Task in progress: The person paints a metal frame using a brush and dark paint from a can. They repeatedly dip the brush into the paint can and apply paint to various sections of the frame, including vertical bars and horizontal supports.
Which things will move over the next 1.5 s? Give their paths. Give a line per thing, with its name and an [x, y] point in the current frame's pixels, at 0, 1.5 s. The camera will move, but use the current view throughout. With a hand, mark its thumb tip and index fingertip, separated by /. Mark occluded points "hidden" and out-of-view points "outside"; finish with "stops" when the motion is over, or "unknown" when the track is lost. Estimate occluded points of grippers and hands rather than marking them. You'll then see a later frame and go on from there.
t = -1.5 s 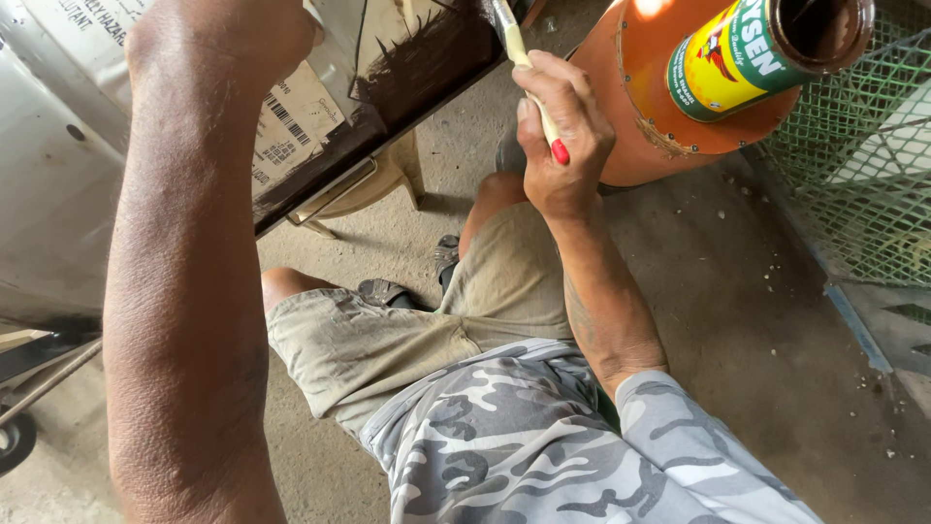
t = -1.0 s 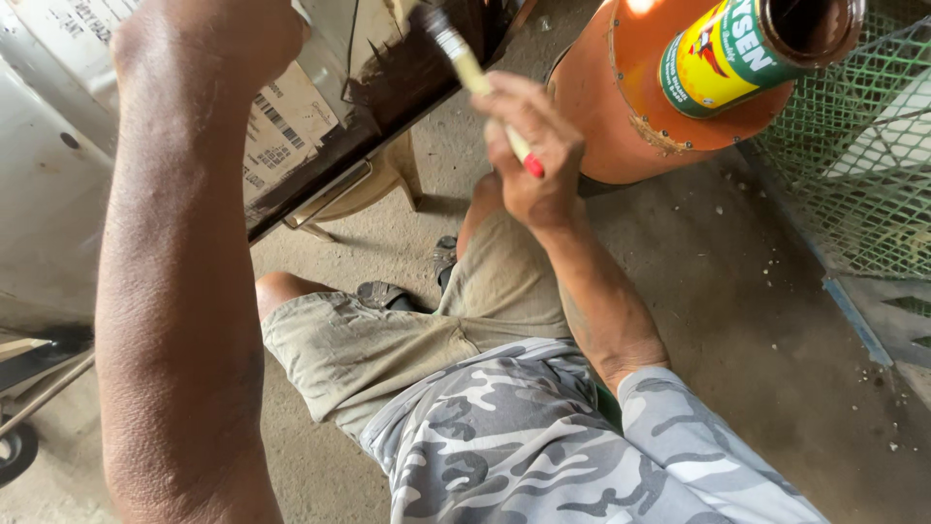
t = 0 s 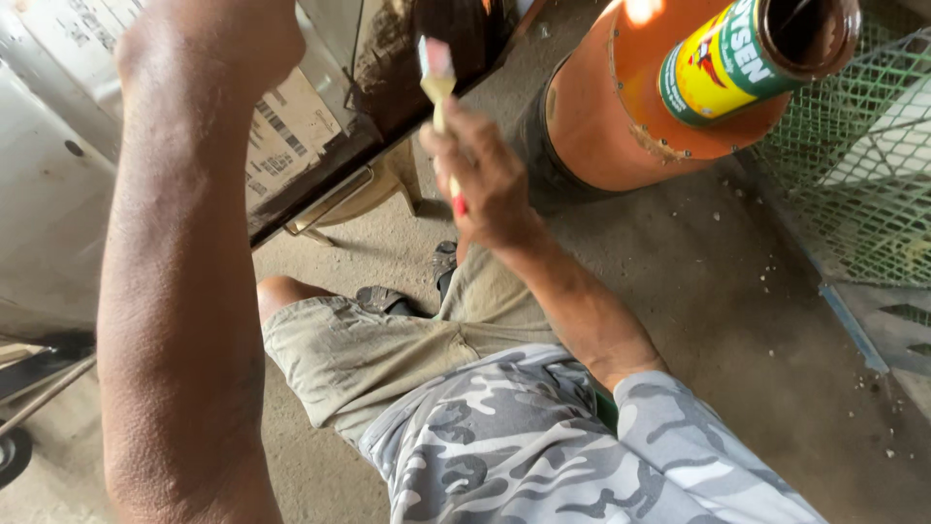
paintbrush with cream handle and red tip: [441, 105] [471, 73]
right hand: [434, 134]/[428, 119] [492, 108]/[478, 92]

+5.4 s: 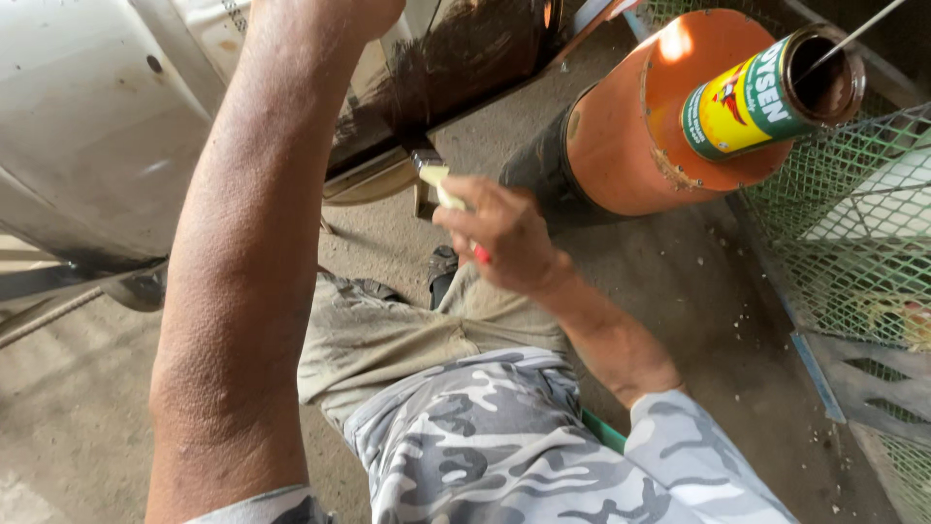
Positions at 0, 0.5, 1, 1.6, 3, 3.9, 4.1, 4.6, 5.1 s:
paintbrush with cream handle and red tip: [444, 189] [456, 135] [555, 97] [575, 87] [474, 170] [505, 163] [584, 134] [553, 146] [469, 184]
right hand: [455, 216]/[441, 205] [463, 184]/[453, 173] [538, 140]/[527, 133] [548, 134]/[544, 127] [485, 185]/[477, 191] [520, 189]/[505, 188] [580, 161]/[571, 150] [561, 169]/[550, 164] [487, 211]/[471, 211]

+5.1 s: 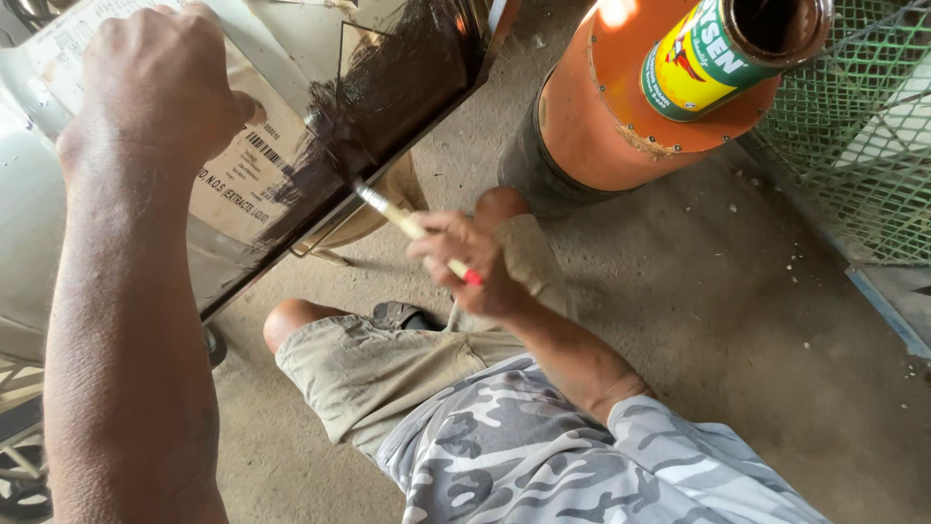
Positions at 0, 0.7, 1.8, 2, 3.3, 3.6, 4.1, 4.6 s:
paintbrush with cream handle and red tip: [406, 223] [408, 198] [417, 155] [465, 97] [398, 102] [393, 90] [398, 91] [413, 90]
left hand: [261, 125]/[192, 77] [260, 119]/[204, 71] [257, 125]/[201, 81] [251, 120]/[201, 81] [246, 112]/[203, 79] [240, 108]/[203, 76] [252, 116]/[206, 83] [255, 119]/[204, 81]
right hand: [428, 244]/[417, 246] [439, 222]/[425, 221] [447, 165]/[436, 162] [461, 142]/[449, 135] [431, 115]/[408, 114] [429, 121]/[407, 120] [428, 125]/[409, 123] [409, 136]/[397, 124]

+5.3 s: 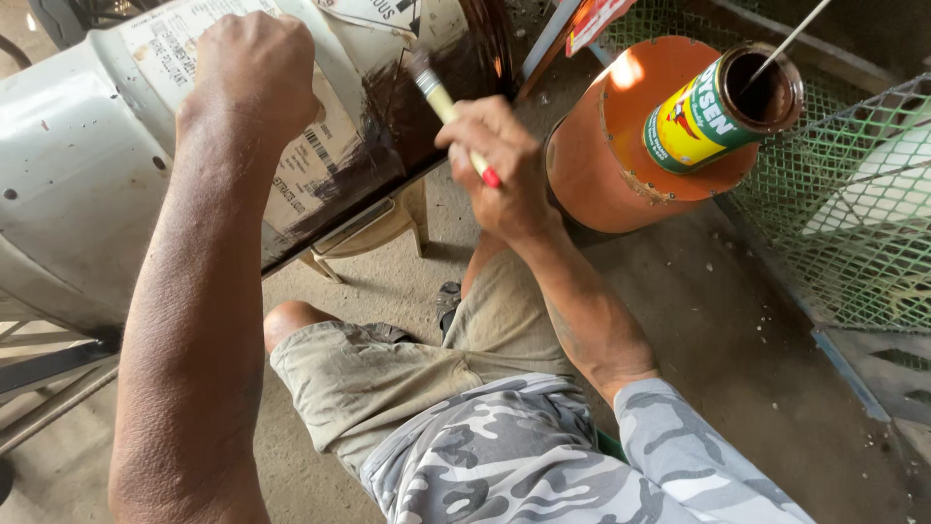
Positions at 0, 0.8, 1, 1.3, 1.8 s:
paintbrush with cream handle and red tip: [447, 112] [452, 56] [480, 36] [442, 44] [433, 43]
left hand: [306, 114]/[269, 78] [308, 108]/[269, 71] [293, 98]/[269, 78] [305, 102]/[277, 78] [272, 98]/[264, 89]
right hand: [469, 128]/[456, 126] [469, 63]/[451, 60] [470, 46]/[460, 34] [454, 36]/[444, 26] [442, 33]/[434, 27]

